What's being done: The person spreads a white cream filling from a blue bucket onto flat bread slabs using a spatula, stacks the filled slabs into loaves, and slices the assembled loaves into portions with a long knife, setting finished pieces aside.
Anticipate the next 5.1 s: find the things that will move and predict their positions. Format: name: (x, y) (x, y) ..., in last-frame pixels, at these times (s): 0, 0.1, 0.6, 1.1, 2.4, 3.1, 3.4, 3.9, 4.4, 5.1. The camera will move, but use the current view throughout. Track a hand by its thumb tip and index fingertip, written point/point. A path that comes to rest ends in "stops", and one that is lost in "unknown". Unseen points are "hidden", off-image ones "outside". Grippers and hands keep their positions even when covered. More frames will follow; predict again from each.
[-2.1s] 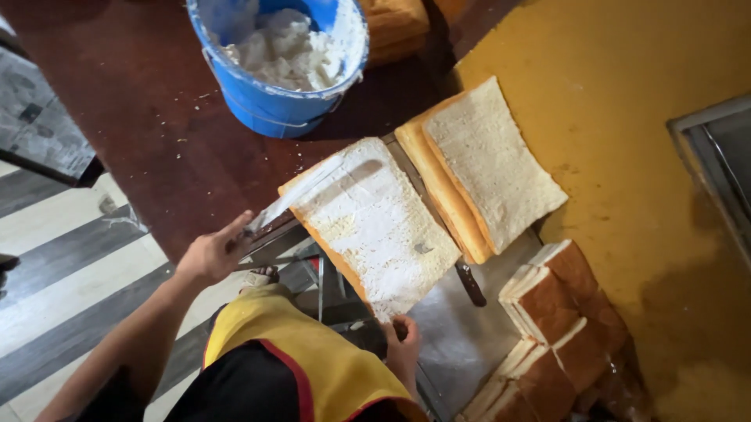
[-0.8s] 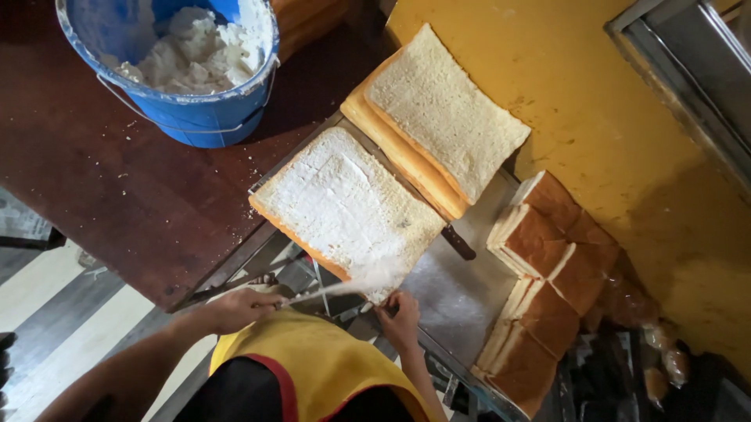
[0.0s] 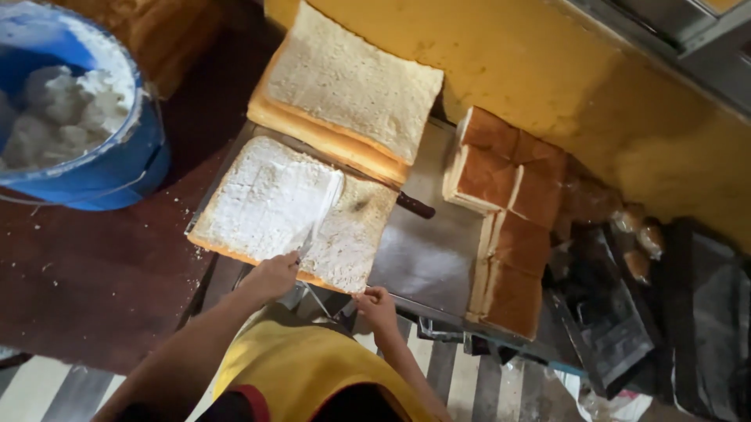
metal spatula with black handle: (319, 220) (328, 221) (350, 216) (345, 245) (306, 238) (348, 292) (349, 254) (345, 238) (316, 217) (283, 209)
left hand: (295, 264)/(297, 252) (301, 267)/(303, 254) (320, 251)/(323, 236) (298, 269)/(307, 262) (274, 282)/(275, 267) (299, 315)/(311, 303) (307, 292)/(313, 279) (316, 275)/(315, 272) (298, 257)/(295, 242) (254, 263)/(253, 251)
right hand: (359, 295)/(364, 292) (359, 293)/(363, 290) (360, 287)/(362, 283) (366, 283)/(366, 280) (369, 287)/(367, 277) (363, 293)/(364, 285) (363, 290)/(365, 274) (363, 295)/(365, 278) (361, 295)/(364, 279) (351, 303)/(351, 296)

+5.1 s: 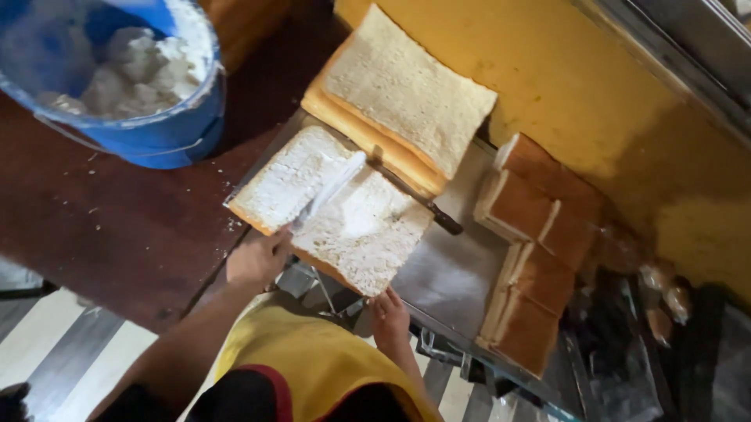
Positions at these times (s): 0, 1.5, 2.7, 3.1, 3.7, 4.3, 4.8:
metal spatula with black handle: (324, 196) (214, 246) (300, 294) (297, 253) (337, 290) (287, 301) (306, 290)
left hand: (289, 242)/(289, 231) (178, 306)/(184, 281) (251, 328)/(260, 324) (253, 296)/(258, 295) (291, 298)/(298, 298) (224, 321)/(234, 318) (272, 305)/(281, 296)
right hand: (371, 299)/(372, 292) (380, 311)/(380, 312) (380, 304)/(383, 303) (396, 295)/(392, 289) (395, 294)/(390, 287) (396, 300)/(388, 288) (384, 316)/(372, 312)

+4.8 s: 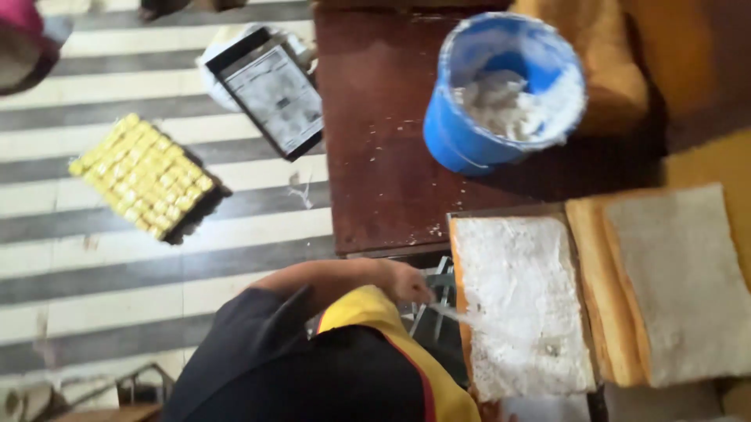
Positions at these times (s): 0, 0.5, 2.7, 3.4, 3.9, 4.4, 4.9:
metal spatula with black handle: (455, 315) (506, 246) hidden hidden hidden hidden (528, 98)
bread slab with golden crust: (678, 285) (678, 285) (678, 285) (680, 279) (666, 271) (742, 341) (674, 366)
left hand: (426, 301)/(431, 300) (466, 264)/(470, 265) (459, 53)/(466, 55) (603, 211)/(619, 193) (679, 201)/(672, 188) outside/(747, 256) (678, 266)/(690, 260)
right hand: (471, 397)/(463, 382) (443, 376)/(434, 366) (522, 406)/(530, 405) (637, 391)/(654, 396) (721, 355)/(729, 365) outside outside

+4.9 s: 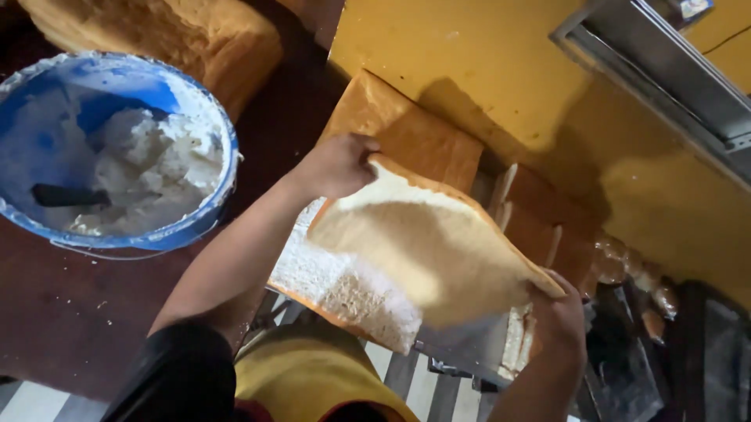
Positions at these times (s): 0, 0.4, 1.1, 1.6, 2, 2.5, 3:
bread slab with golden crust: (428, 246) (357, 269) (352, 267) (367, 255) (366, 255) (352, 264) (395, 208)
left hand: (369, 176)/(373, 160) (278, 264)/(283, 256) (272, 274)/(273, 252) (282, 252)/(274, 255) (297, 243)/(281, 217) (300, 242)/(293, 217) (317, 171)/(310, 147)
right hand: (527, 284)/(525, 274) (417, 359)/(415, 341) (418, 341)/(422, 330) (424, 322)/(432, 317) (430, 303)/(433, 299) (430, 275)/(425, 276) (470, 239)/(471, 215)

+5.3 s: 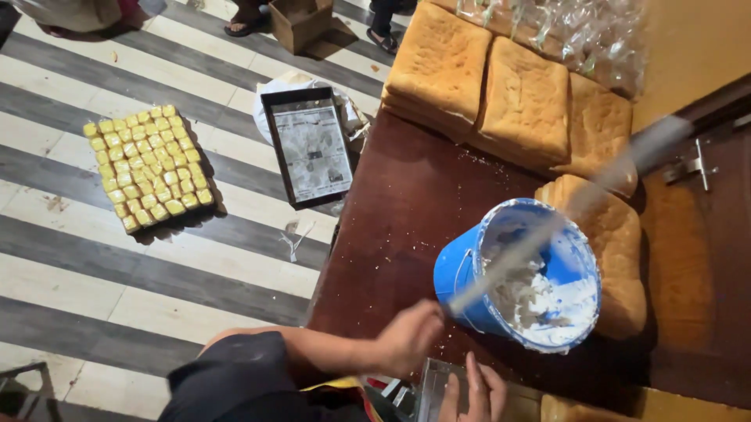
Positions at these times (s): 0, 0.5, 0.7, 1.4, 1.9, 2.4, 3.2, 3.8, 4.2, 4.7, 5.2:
long bread knife: (552, 225) (379, 219) (395, 222) hidden hidden hidden hidden (388, 222) stops
bread slab with golden crust: hidden (602, 414) (602, 414) outside outside outside outside outside outside outside outside
left hand: (436, 323)/(441, 316) (359, 281)/(353, 275) (363, 283)/(361, 274) outside/(573, 421) outside/(619, 417) outside (552, 408)/(557, 398) (507, 375)/(532, 359) (493, 378)/(498, 353) (439, 374)/(441, 334) (387, 285)/(385, 283)

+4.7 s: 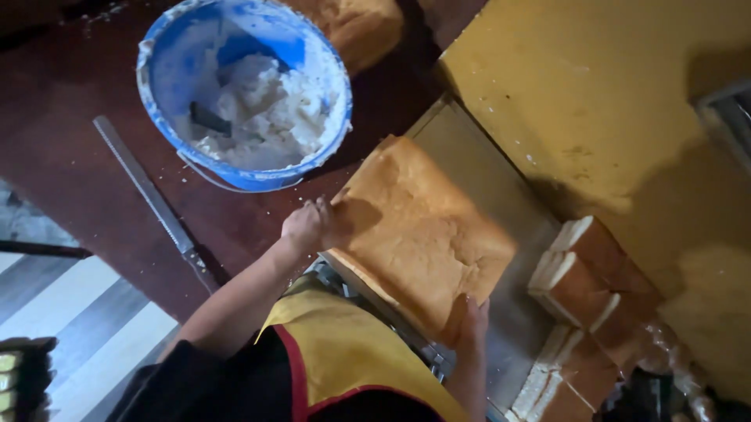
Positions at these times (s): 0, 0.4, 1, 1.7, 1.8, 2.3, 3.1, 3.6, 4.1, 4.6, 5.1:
long bread knife: (155, 202) (155, 202) (178, 226) (239, 271) (249, 261) (288, 192) (481, 239) (468, 230) (461, 233) (461, 233) (459, 226)
bread slab with golden crust: (417, 237) (423, 236) (418, 198) stops
left hand: (349, 224)/(323, 196) (250, 218)/(249, 218) (199, 247)/(200, 247) (267, 280)/(236, 280) (273, 281)/(245, 278) (305, 281)/(281, 266) (410, 293)/(414, 261) (409, 292)/(412, 261) (403, 292)/(405, 257) (398, 297)/(400, 257) (395, 297)/(403, 257)
right hand: (471, 294)/(476, 287) (481, 305)/(477, 309) (485, 258)/(480, 263) (473, 247)/(481, 238) (469, 245)/(475, 236) (482, 221)/(487, 216) (448, 278)/(446, 282) (462, 282)/(458, 287) (507, 205)/(501, 213) (504, 205)/(502, 209) (446, 230)/(473, 207)

